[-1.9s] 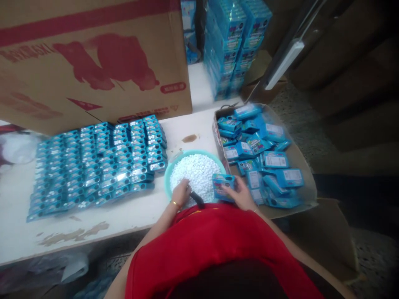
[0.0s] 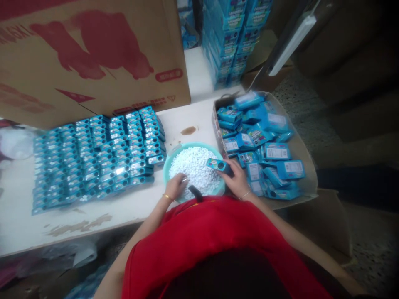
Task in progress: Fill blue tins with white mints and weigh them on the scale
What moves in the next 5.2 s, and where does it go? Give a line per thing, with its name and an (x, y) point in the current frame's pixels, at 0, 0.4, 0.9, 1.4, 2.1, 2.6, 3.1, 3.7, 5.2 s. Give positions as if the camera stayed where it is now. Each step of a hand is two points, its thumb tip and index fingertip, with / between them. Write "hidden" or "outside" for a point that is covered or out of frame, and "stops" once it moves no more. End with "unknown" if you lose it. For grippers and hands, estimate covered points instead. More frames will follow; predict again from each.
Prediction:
narrow metal scoop: (185, 179) (188, 176) (196, 172) (174, 179) (188, 177) (199, 171) (186, 179) (195, 171) (195, 172)
blue mint tin: (218, 165) (214, 167) (207, 171) (215, 167) (211, 168) (208, 170) (217, 163) (207, 168) (207, 168)
left hand: (187, 182)/(187, 179) (184, 182)/(184, 177) (190, 177)/(191, 182) (172, 182)/(172, 183) (182, 182)/(183, 178) (185, 177)/(187, 178) (189, 181)/(189, 179) (187, 176)/(188, 175) (188, 177)/(189, 177)
right hand: (220, 172)/(221, 162) (220, 174)/(215, 163) (215, 178)/(206, 168) (218, 174)/(217, 164) (218, 174)/(212, 164) (215, 177)/(208, 166) (220, 170)/(221, 160) (216, 175)/(209, 164) (215, 175)/(208, 165)

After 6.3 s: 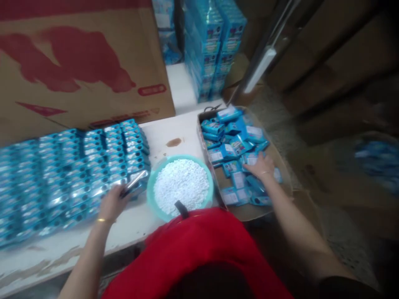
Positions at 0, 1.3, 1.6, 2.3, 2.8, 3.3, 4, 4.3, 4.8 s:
narrow metal scoop: (133, 184) (175, 199) (175, 193) (177, 185) (177, 192) (181, 190) (165, 194) (179, 191) (180, 190)
blue mint tin: (250, 159) (208, 182) (196, 185) (193, 186) (205, 177) (193, 183) (201, 178) (203, 176) (193, 183)
left hand: (135, 191)/(131, 189) (169, 199)/(170, 195) (169, 199)/(171, 194) (165, 194)/(166, 195) (180, 194)/(180, 192) (174, 196)/(174, 194) (164, 197)/(164, 197) (183, 193)/(183, 190) (174, 196)/(174, 193)
right hand: (246, 164)/(265, 152) (208, 190)/(209, 180) (203, 191)/(196, 181) (201, 192)/(193, 182) (206, 184)/(206, 173) (203, 190)/(193, 180) (204, 185)/(203, 175) (204, 184)/(205, 173) (202, 189)/(195, 179)

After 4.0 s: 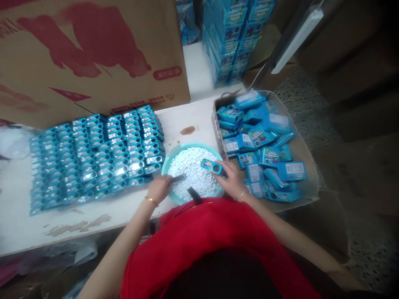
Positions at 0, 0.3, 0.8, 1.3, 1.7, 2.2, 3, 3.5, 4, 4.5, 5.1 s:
narrow metal scoop: (176, 179) (190, 178) (191, 176) (188, 169) (191, 177) (186, 176) (179, 179) (190, 182) (194, 172) (188, 187) (154, 171)
blue mint tin: (212, 166) (214, 165) (203, 170) (207, 171) (213, 164) (206, 168) (212, 165) (213, 165) (201, 171) (185, 195) (152, 167)
left hand: (175, 181)/(175, 182) (193, 179)/(193, 177) (184, 181)/(185, 178) (177, 177)/(177, 177) (193, 181)/(193, 179) (181, 182)/(181, 178) (178, 182)/(178, 183) (183, 183)/(183, 179) (186, 179)/(186, 180) (178, 196)/(178, 187) (152, 178)/(148, 172)
right hand: (215, 174)/(214, 163) (215, 172)/(216, 162) (212, 177)/(205, 166) (213, 177)/(207, 167) (215, 172)/(215, 161) (214, 175)/(208, 164) (214, 172)/(214, 162) (214, 172)/(215, 162) (208, 177)/(202, 166) (188, 196)/(183, 182) (277, 159)/(298, 153)

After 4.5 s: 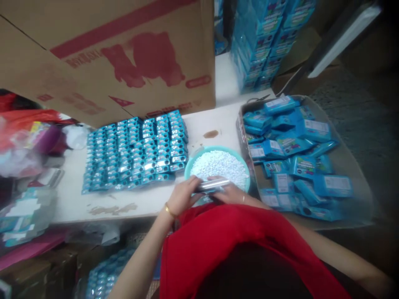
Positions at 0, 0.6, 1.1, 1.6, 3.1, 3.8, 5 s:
narrow metal scoop: (212, 184) (178, 168) (193, 186) (204, 186) (219, 170) (211, 174) (199, 174)
blue mint tin: (209, 192) (177, 164) (177, 171) stops
blue mint tin: hidden hidden hidden (257, 187) (233, 175) (241, 165) (237, 167)
left hand: (203, 192)/(203, 184) (177, 174)/(173, 168) (190, 188)/(191, 188) (208, 185)/(209, 183) (210, 172)/(209, 173) (211, 178)/(212, 176) (197, 176)/(197, 177)
right hand: (212, 193)/(207, 180) (313, 168)/(344, 164) unknown

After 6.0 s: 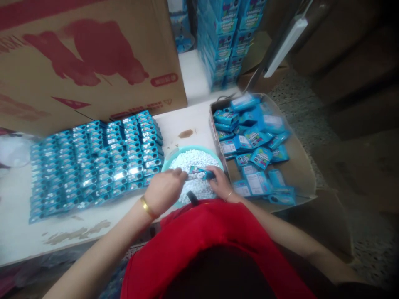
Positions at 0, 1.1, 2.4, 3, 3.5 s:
narrow metal scoop: (193, 176) (188, 180) (181, 182) (182, 180) (189, 175)
blue mint tin: (202, 173) (209, 162) (208, 166) (206, 170) (202, 175)
left hand: (184, 181)/(186, 183) (190, 183)/(191, 183) (178, 186)/(179, 185) (176, 185)/(178, 180) (178, 182)/(180, 181)
right hand: (211, 179)/(205, 170) (214, 171)/(218, 160) (214, 175)/(214, 164) (213, 177)/(211, 167) (210, 182)/(207, 171)

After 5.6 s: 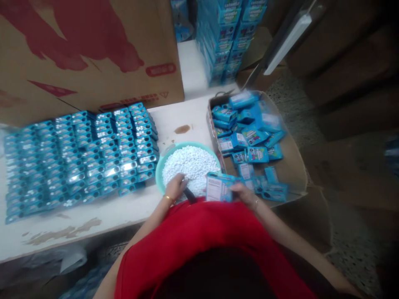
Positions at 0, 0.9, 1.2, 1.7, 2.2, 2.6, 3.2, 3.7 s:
narrow metal scoop: (185, 181) (171, 169) (176, 172) (185, 170) (184, 174) (179, 175) (183, 168) (182, 173)
blue mint tin: (221, 188) (203, 170) (200, 174) (200, 175) (203, 177) (202, 175) (199, 174) (204, 173)
left hand: (185, 182)/(185, 178) (165, 177)/(166, 171) (169, 178)/(171, 175) (175, 176)/(177, 178) (185, 178)/(185, 175) (172, 181)/(172, 176) (172, 176)/(172, 178) (184, 175)/(184, 172)
right hand: (224, 190)/(211, 184) (201, 190)/(205, 161) (196, 187)/(202, 161) (200, 184)/(203, 163) (200, 186)/(205, 164) (202, 182)/(204, 163) (199, 182)/(200, 164) (202, 182)/(207, 162)

